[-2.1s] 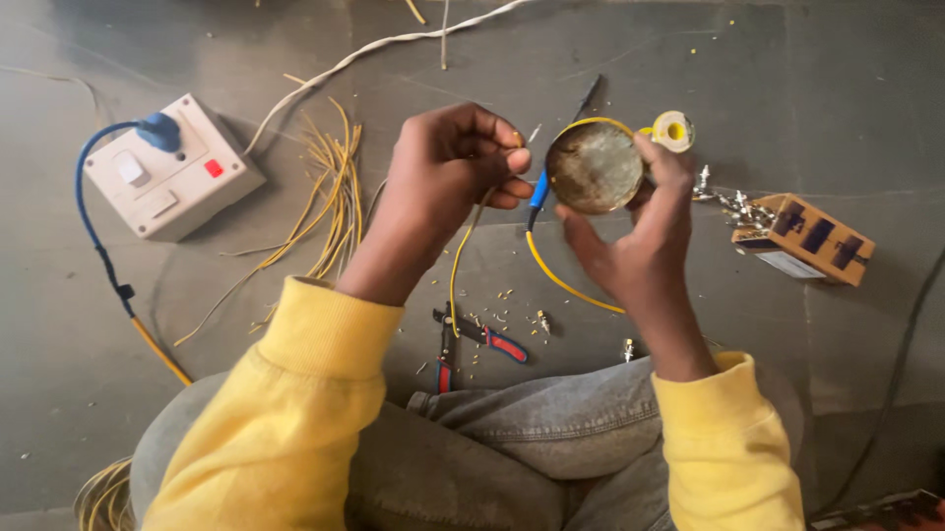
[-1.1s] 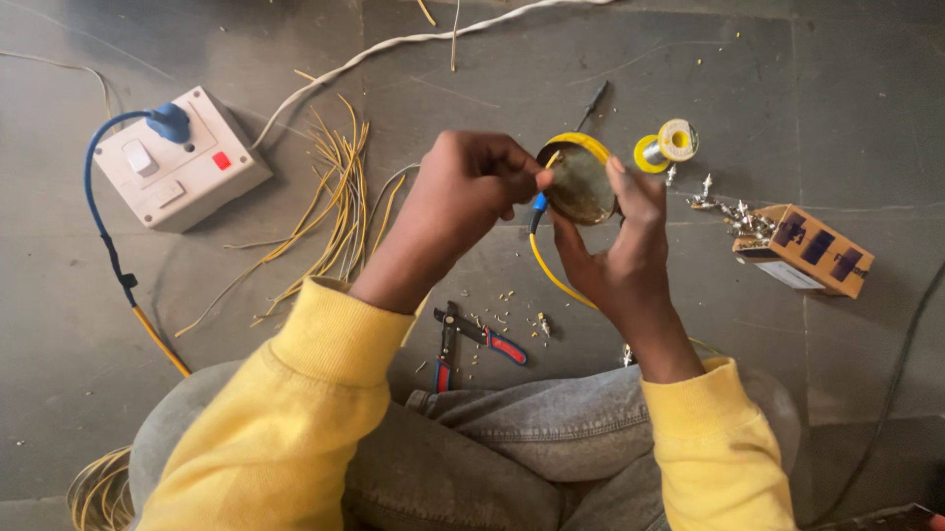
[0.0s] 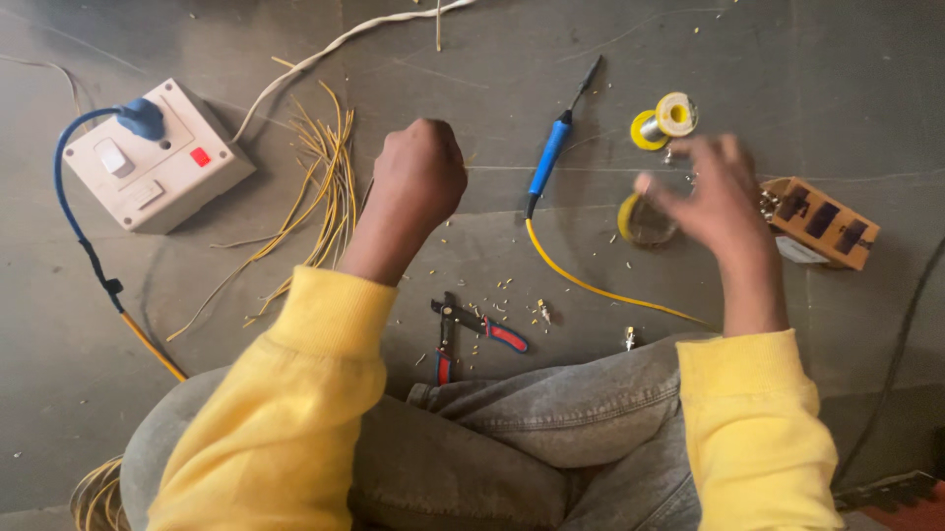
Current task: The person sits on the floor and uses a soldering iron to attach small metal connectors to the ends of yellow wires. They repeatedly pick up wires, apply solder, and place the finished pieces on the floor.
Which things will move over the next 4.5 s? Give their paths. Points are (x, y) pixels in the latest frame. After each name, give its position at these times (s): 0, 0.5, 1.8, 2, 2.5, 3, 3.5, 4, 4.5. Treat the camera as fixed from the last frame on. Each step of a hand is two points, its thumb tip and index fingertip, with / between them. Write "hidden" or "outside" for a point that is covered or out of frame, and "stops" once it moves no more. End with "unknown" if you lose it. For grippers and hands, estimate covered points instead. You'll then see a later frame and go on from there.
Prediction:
blue soldering iron: (552, 150) (552, 150) (552, 150) (552, 150) (515, 139) (533, 115) (722, 118) (665, 131) (660, 130)
yellow spool of solder wire: (664, 121) (657, 106) (660, 94) stops
yellow and grey wire piece: (369, 195) (365, 182) (386, 196) (389, 191) stops
left hand: (447, 150)/(448, 154) (445, 143)/(445, 146) (460, 164)/(454, 165) (455, 160)/(449, 164) stops
right hand: (641, 186)/(682, 141) (662, 131)/(689, 80) (486, 165)/(492, 159) (489, 165)/(491, 159) (521, 135)/(518, 126) (574, 137)/(557, 102) (784, 93)/(762, 101) (704, 114)/(740, 69) (704, 118)/(745, 76)

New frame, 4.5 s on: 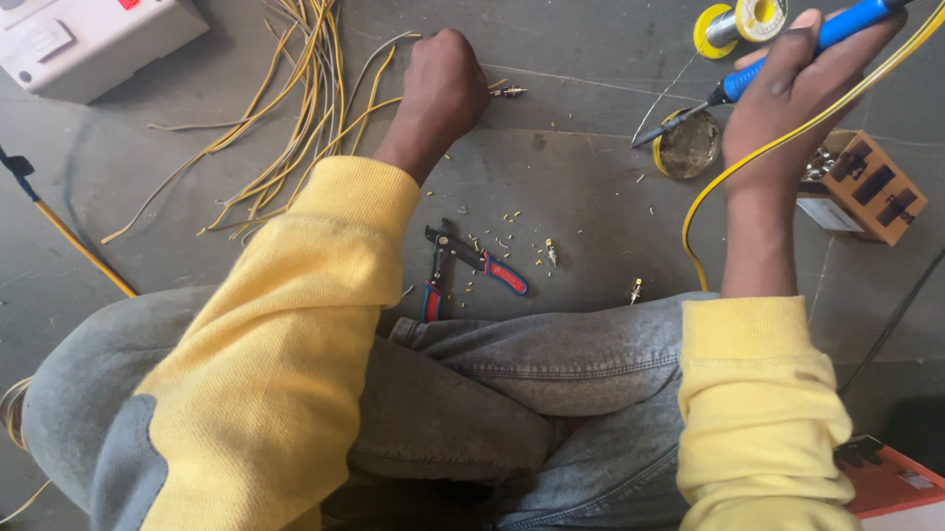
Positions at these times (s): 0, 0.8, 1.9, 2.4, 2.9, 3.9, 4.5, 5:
blue soldering iron: (765, 71) (633, 64) (589, 84) (586, 87) (559, 108) (814, 58) (786, 64) (778, 64)
right hand: (802, 61)/(870, 12) (658, 39)/(665, 43) (585, 79)/(602, 71) (585, 83)/(606, 70) (554, 107)/(580, 90) (868, 23)/(862, 25) (826, 23)/(828, 26) (822, 27)/(824, 22)

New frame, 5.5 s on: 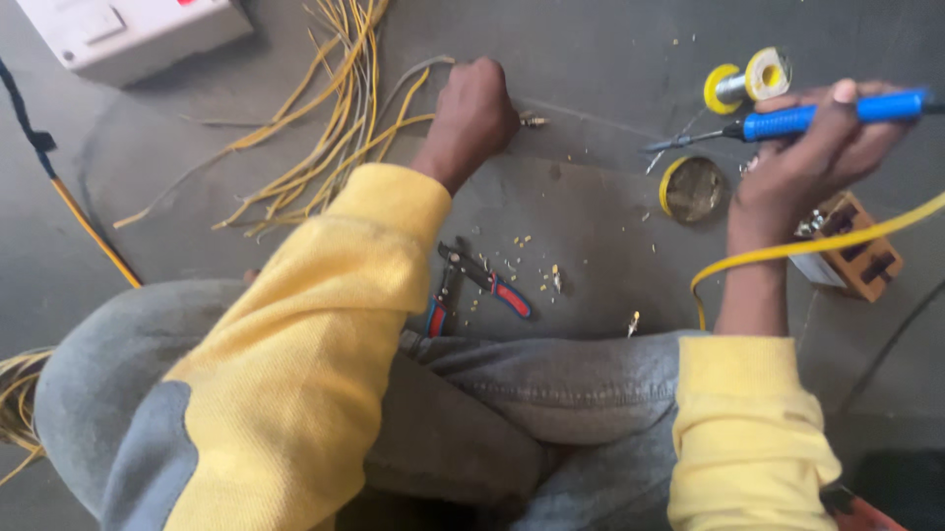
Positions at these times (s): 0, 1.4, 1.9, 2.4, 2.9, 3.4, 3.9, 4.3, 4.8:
blue soldering iron: (800, 119) (587, 111) (587, 111) (653, 80) (667, 111) (641, 121) (624, 131) (626, 129) (617, 138)
yellow and grey wire piece: (428, 118) (424, 116) (424, 116) (439, 101) (437, 95) stops
left hand: (497, 100)/(491, 90) (515, 124)/(504, 112) (513, 116)/(501, 112) (509, 95)/(501, 106) (508, 95)/(504, 92) (509, 101)/(503, 93) stops
right hand: (850, 86)/(853, 84) (544, 133)/(558, 115) (546, 139)/(556, 117) (623, 66)/(625, 46) (664, 87)/(673, 89) (618, 109)/(628, 108) (604, 132)/(608, 119) (611, 127)/(616, 117) (596, 139)/(604, 124)

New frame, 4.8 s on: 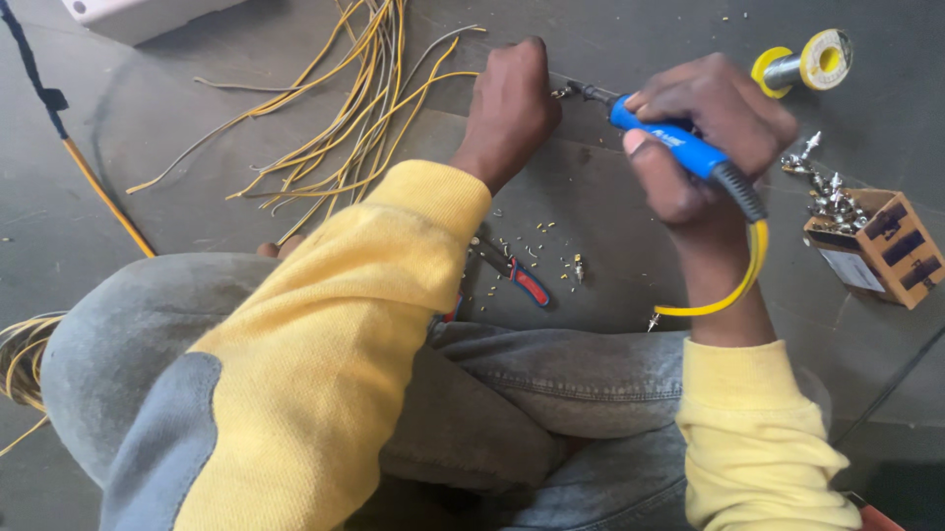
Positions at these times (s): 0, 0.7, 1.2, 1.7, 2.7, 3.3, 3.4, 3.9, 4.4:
blue soldering iron: (664, 134) (652, 140) (670, 148) (677, 149) (739, 137) (644, 108) (638, 126) stops
yellow and grey wire piece: (464, 74) (464, 73) (465, 73) (464, 76) (467, 80) (470, 80) (469, 79) (478, 62) (485, 24)
small metal connector: (564, 91) (564, 89) (563, 87) (563, 85) (563, 84) (564, 84) (564, 84) (577, 109) (617, 96)
left hand: (536, 88)/(530, 74) (540, 92)/(532, 74) (538, 89)/(531, 75) (539, 91)/(531, 79) (538, 93)/(532, 82) (538, 92)/(534, 80) (537, 90)/(534, 80) (556, 92)/(561, 62) (589, 53)/(595, 27)
right hand: (638, 134)/(647, 118) (631, 141)/(641, 130) (647, 142)/(664, 125) (654, 141)/(673, 128) (721, 137)/(743, 120) (661, 133)/(634, 98) (659, 133)/(639, 105) (640, 102)/(639, 84) (623, 118)/(636, 93)

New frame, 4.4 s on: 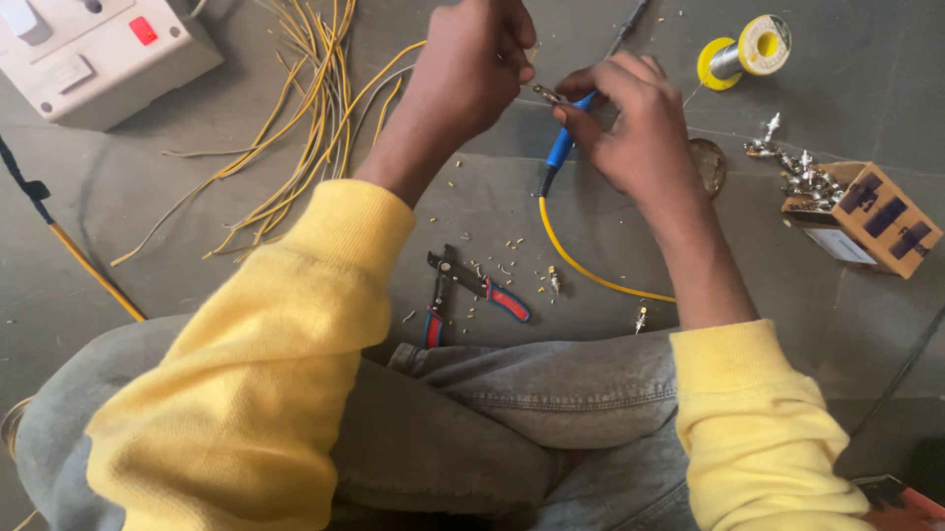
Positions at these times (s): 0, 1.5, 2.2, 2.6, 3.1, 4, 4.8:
blue soldering iron: (571, 125) (571, 125) (571, 125) (571, 125) (583, 111) (630, 54) (606, 74)
small metal connector: (551, 96) (527, 112) (533, 108) (531, 108) (532, 107) (537, 113) (540, 116)
left hand: (518, 59)/(517, 34) (515, 104)/(500, 105) (506, 99)/(497, 99) (520, 106)/(496, 100) (513, 84)/(501, 77) (515, 99)/(496, 88) (513, 95)/(496, 83)
right hand: (561, 116)/(568, 90) (534, 121)/(546, 108) (568, 106)/(566, 84) (541, 122)/(547, 101) (584, 154)/(578, 111) (679, 47)/(704, 25) (609, 92)/(609, 65)

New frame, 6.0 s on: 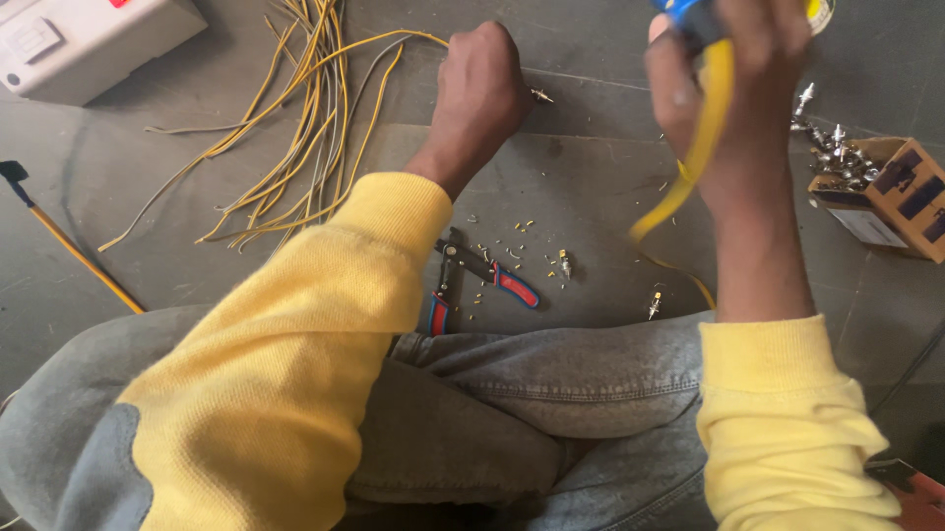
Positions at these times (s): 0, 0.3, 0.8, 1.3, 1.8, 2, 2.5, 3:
blue soldering iron: (679, 12) (623, 68) (605, 87) (654, 51) stops
small metal connector: (540, 97) (539, 96) (539, 97) (538, 100) (540, 101) (539, 102) (541, 98) (570, 59)
left hand: (517, 80)/(498, 65) (521, 82)/(496, 68) (511, 80)/(495, 67) (520, 75)/(498, 69) (530, 99)/(498, 74) (519, 85)/(498, 73) (529, 87)/(500, 73) (534, 61)/(541, 18)
right hand: (663, 33)/(677, 8) (657, 76)/(623, 46) (616, 71)/(613, 60) (555, 101)/(561, 78) (543, 116)/(554, 84) (543, 117)/(552, 88) (552, 112)/(556, 89) (576, 74)/(588, 55)

